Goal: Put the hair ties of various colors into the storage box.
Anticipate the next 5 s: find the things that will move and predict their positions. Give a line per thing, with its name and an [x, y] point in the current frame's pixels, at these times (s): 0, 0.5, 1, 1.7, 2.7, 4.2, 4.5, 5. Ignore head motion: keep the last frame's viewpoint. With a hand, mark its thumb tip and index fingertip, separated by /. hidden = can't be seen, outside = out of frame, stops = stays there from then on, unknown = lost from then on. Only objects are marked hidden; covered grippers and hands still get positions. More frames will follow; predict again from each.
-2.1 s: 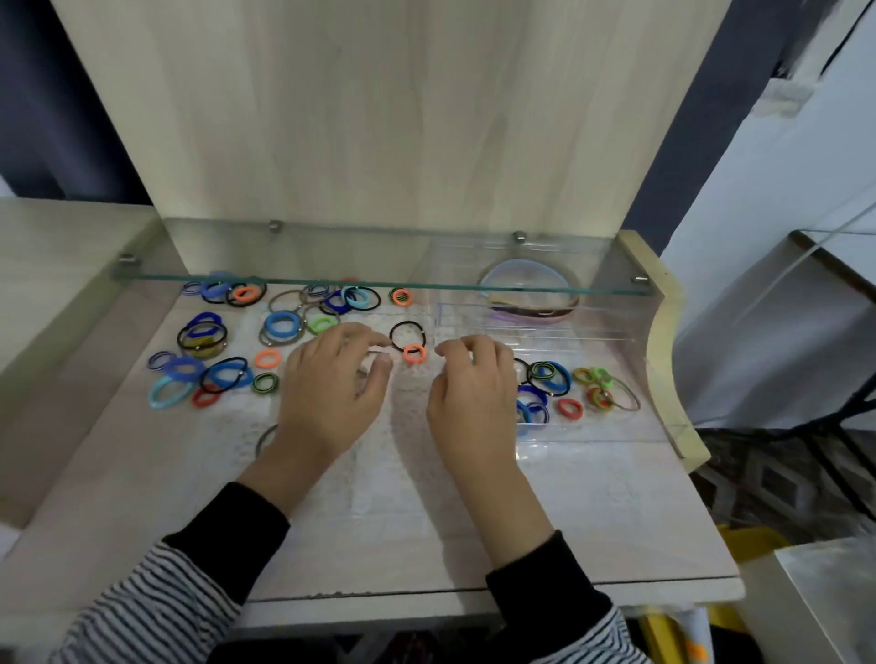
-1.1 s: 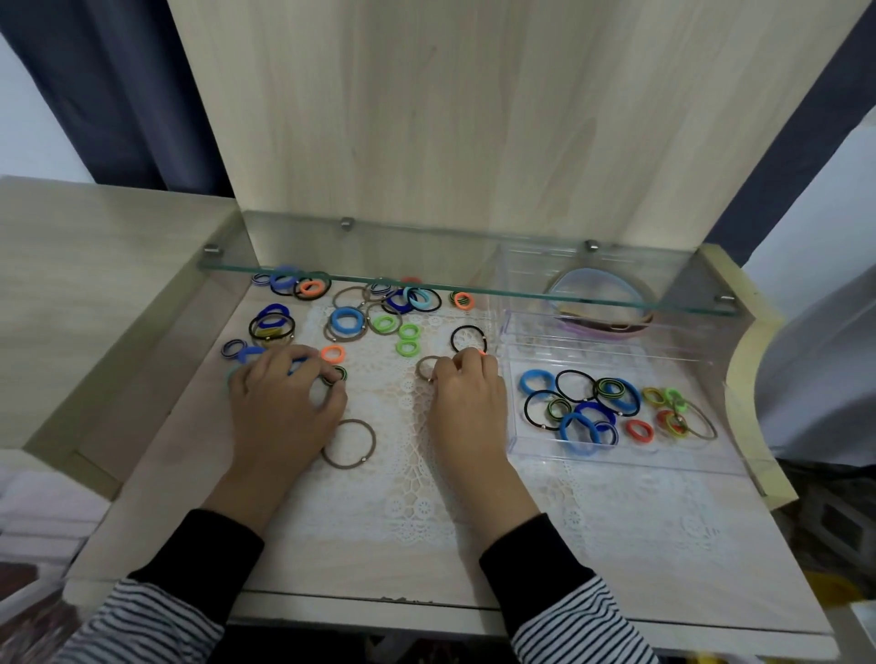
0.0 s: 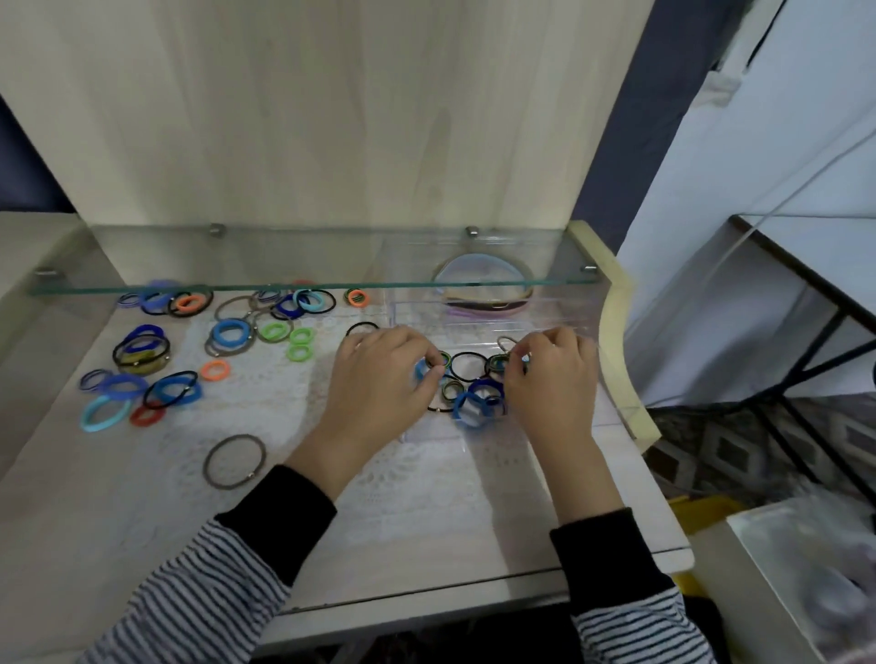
small green-and-black hair tie: [442, 360] [456, 386] stops
thin tan hair tie: [509, 346] [541, 362] stops
small orange hair tie: [215, 370] [215, 370] [215, 370] [215, 370] [248, 381] [498, 389] [522, 398] [514, 402]
small bright orange hair tie: [372, 355] [372, 355] [372, 355] hidden [338, 362] [550, 344] [557, 354] [557, 361]
left hand: [438, 367]/[436, 368] [477, 383]/[475, 381] [376, 362]/[386, 348] [221, 386]/[204, 368] [243, 397]/[244, 388] [494, 384]/[492, 380] [519, 388]/[517, 389] [430, 349]/[440, 343]
right hand: [527, 358]/[525, 361] [557, 359]/[554, 357] [463, 354]/[468, 337] [333, 381]/[358, 330] [329, 398]/[336, 373] [553, 355]/[547, 349] [564, 353]/[560, 354] [484, 339]/[480, 332]

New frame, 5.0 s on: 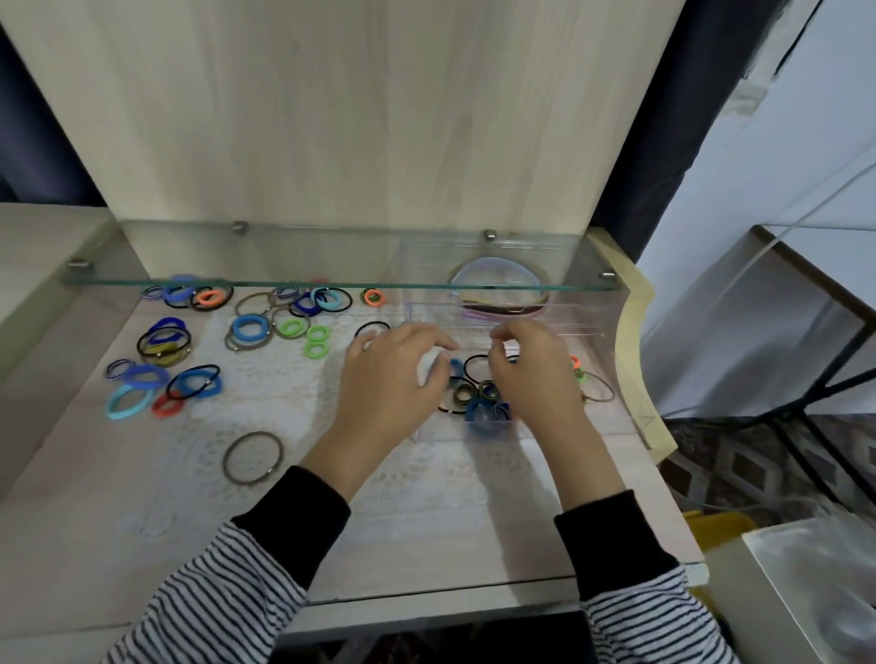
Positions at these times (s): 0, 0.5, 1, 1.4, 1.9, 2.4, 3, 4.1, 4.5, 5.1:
thin black hair tie: [193, 382] [198, 381] [204, 381] [205, 376] [214, 370] [251, 351] [466, 375] [475, 372] stops
small lime green hair tie: [316, 350] [316, 350] [316, 350] [311, 355] [313, 362] [330, 359] [534, 352] [560, 399] stops
thin black hair tie with bead: [372, 334] [372, 334] [372, 334] [372, 334] [372, 334] [372, 334] [372, 334] [372, 334] [372, 334] [353, 342]
left hand: [444, 351]/[454, 345] [249, 371]/[238, 349] [207, 388]/[200, 373] [203, 386]/[203, 380] [200, 384]/[207, 380] [230, 366]/[234, 363] [456, 382]/[462, 380] [363, 358]/[374, 345] [248, 378]/[239, 353] [229, 385]/[213, 379]
right hand: [498, 342]/[494, 335] [345, 369]/[341, 339] [329, 366]/[320, 341] [324, 380]/[317, 362] [325, 374]/[324, 369] [350, 378]/[342, 370] [546, 358]/[543, 360] [453, 354]/[452, 344] [350, 363]/[361, 337] [342, 373]/[351, 364]

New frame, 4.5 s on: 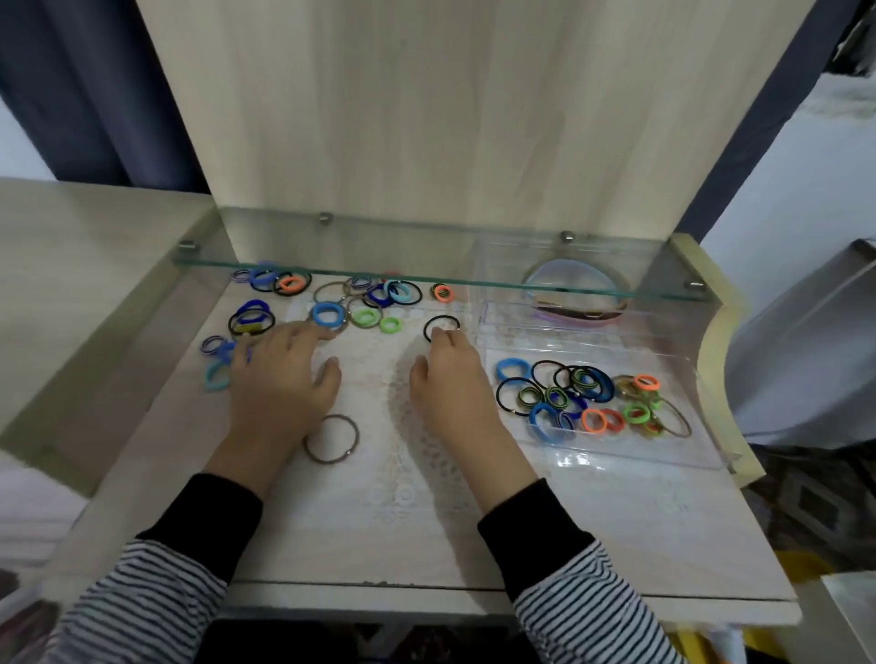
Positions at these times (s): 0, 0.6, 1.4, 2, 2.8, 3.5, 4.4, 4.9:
thick blue hair tie: [289, 365] [294, 367] [320, 354] [321, 353] [528, 368] [573, 402] stops
thin black hair tie with bead: [442, 329] [425, 336] [414, 350] [407, 350] [594, 339] [641, 375] stops
left hand: [328, 362]/[320, 338] [309, 368]/[295, 361] [309, 369]/[312, 363] [307, 364]/[311, 360] [512, 376]/[512, 375] [566, 397]/[565, 398] [333, 360]/[321, 340] [266, 381]/[253, 365]
right hand: [424, 356]/[434, 332] [413, 365]/[421, 357] [414, 372]/[422, 360] [419, 380]/[415, 369] [612, 362]/[614, 354] [659, 378]/[656, 374] [421, 351]/[418, 332] [390, 348]/[390, 325]

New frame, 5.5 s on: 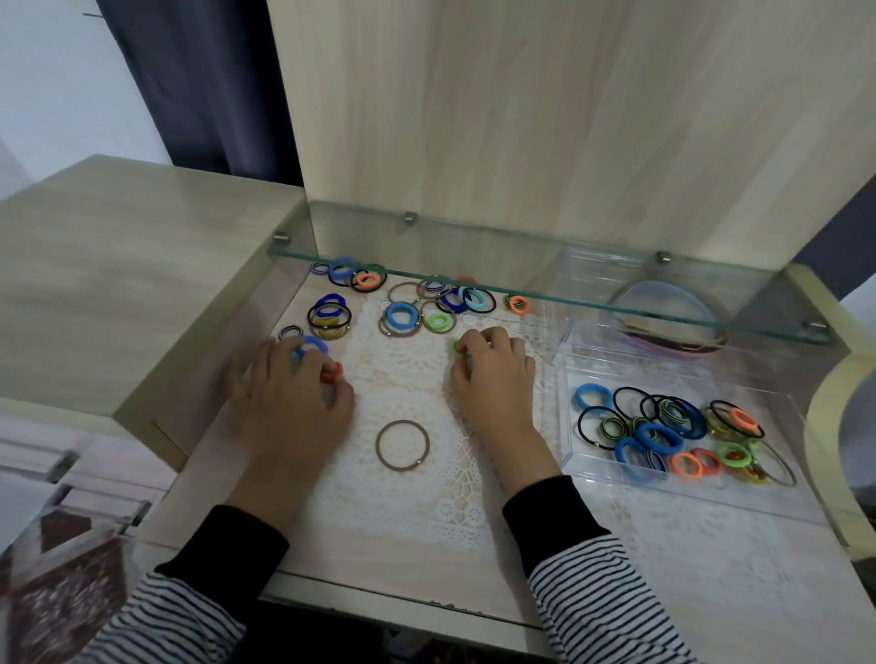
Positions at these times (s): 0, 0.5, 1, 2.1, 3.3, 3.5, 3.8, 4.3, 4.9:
small red hair tie: [334, 371] [352, 368] [480, 386] hidden [598, 416] stops
small lime green hair tie: [458, 349] [454, 365] [523, 373] hidden [630, 396] stops
periwinkle blue hair tie: [311, 346] [311, 346] [311, 346] [311, 346] [321, 349] [331, 348] [351, 353] [387, 356] [588, 389]
large brown hair tie with bead: [402, 445] [402, 445] [402, 445] [402, 445] [432, 409] [442, 405] [442, 406] [466, 403] [686, 393]
left hand: [334, 382]/[320, 376] [351, 379]/[346, 375] [475, 383]/[470, 381] [541, 372]/[543, 351] [318, 367]/[317, 354] [330, 364]/[328, 353] [350, 370]/[347, 356] [389, 367]/[385, 360] [592, 404]/[591, 397]
right hand: [463, 359]/[466, 347] [467, 372]/[465, 366] [537, 383]/[531, 377] [591, 378]/[582, 365] [445, 386]/[449, 385] [455, 387]/[454, 381] [455, 426]/[450, 416] [477, 405]/[476, 402] [698, 404]/[703, 405]

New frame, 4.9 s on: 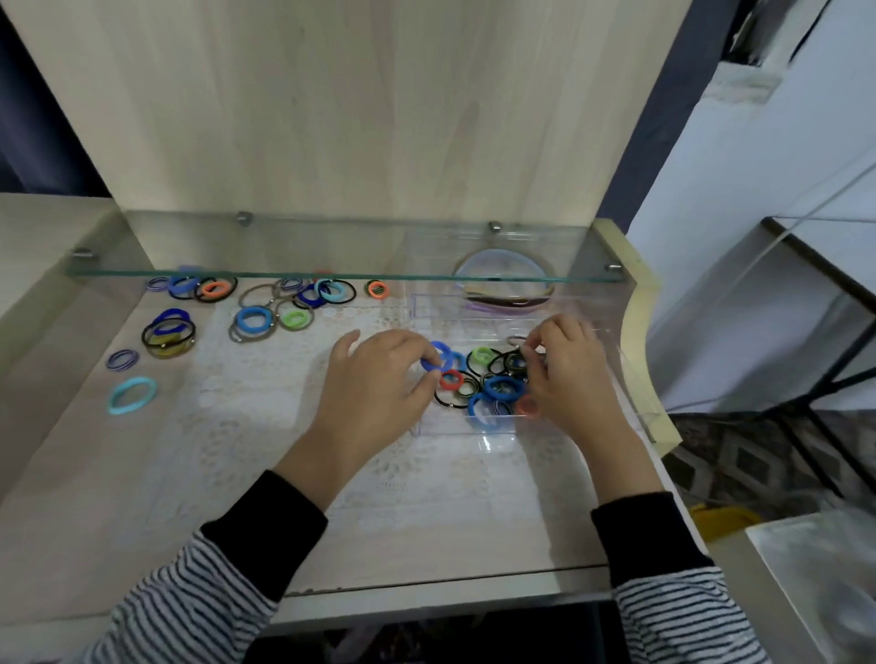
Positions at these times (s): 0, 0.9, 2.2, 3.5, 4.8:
periwinkle blue hair tie: [437, 356] hidden [468, 367] stops
large brown hair tie with bead: [521, 342] hidden [536, 354] stops
thick sky blue hair tie: [255, 319] [255, 319] [257, 324] [259, 316] [546, 393]
light green hair tie: [296, 318] [296, 318] [297, 323] [296, 325] [593, 355]
left hand: [435, 368]/[435, 362] [379, 354]/[383, 329] [259, 336]/[256, 328] [245, 324]/[243, 319] [551, 393]/[551, 387]
right hand: [532, 350]/[536, 351] [448, 339]/[439, 326] [308, 330]/[307, 311] [311, 330]/[308, 323] [613, 350]/[605, 345]

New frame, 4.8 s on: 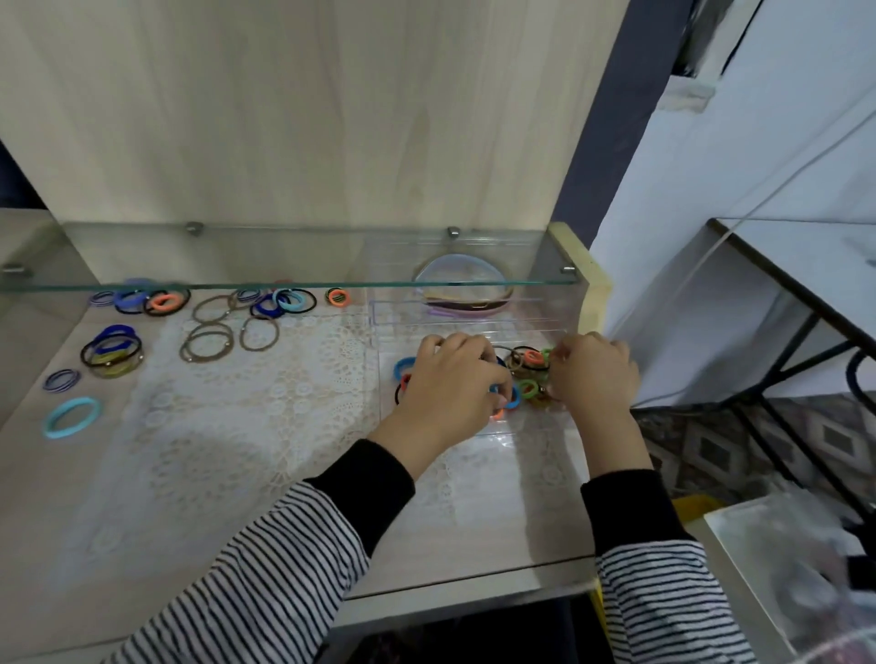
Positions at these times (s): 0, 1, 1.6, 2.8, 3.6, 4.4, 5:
thin tan hair tie with bead: [207, 346] [207, 346] [209, 351] [226, 348] [242, 341] [415, 391] [410, 396]
thin tan hair tie with bead: [259, 333] [259, 333] [267, 341] [265, 356] [288, 372] [486, 353] [477, 359]
left hand: [509, 394]/[509, 388] [221, 357]/[218, 340] [213, 367]/[216, 361] [208, 366]/[218, 360] [222, 361]/[226, 355] [421, 388]/[426, 389] [414, 395]/[425, 404]
right hand: [568, 349]/[561, 345] [281, 373]/[277, 342] [273, 366]/[275, 354] [277, 368]/[282, 365] [301, 372]/[302, 361] [502, 357]/[500, 356] [482, 362]/[482, 359]

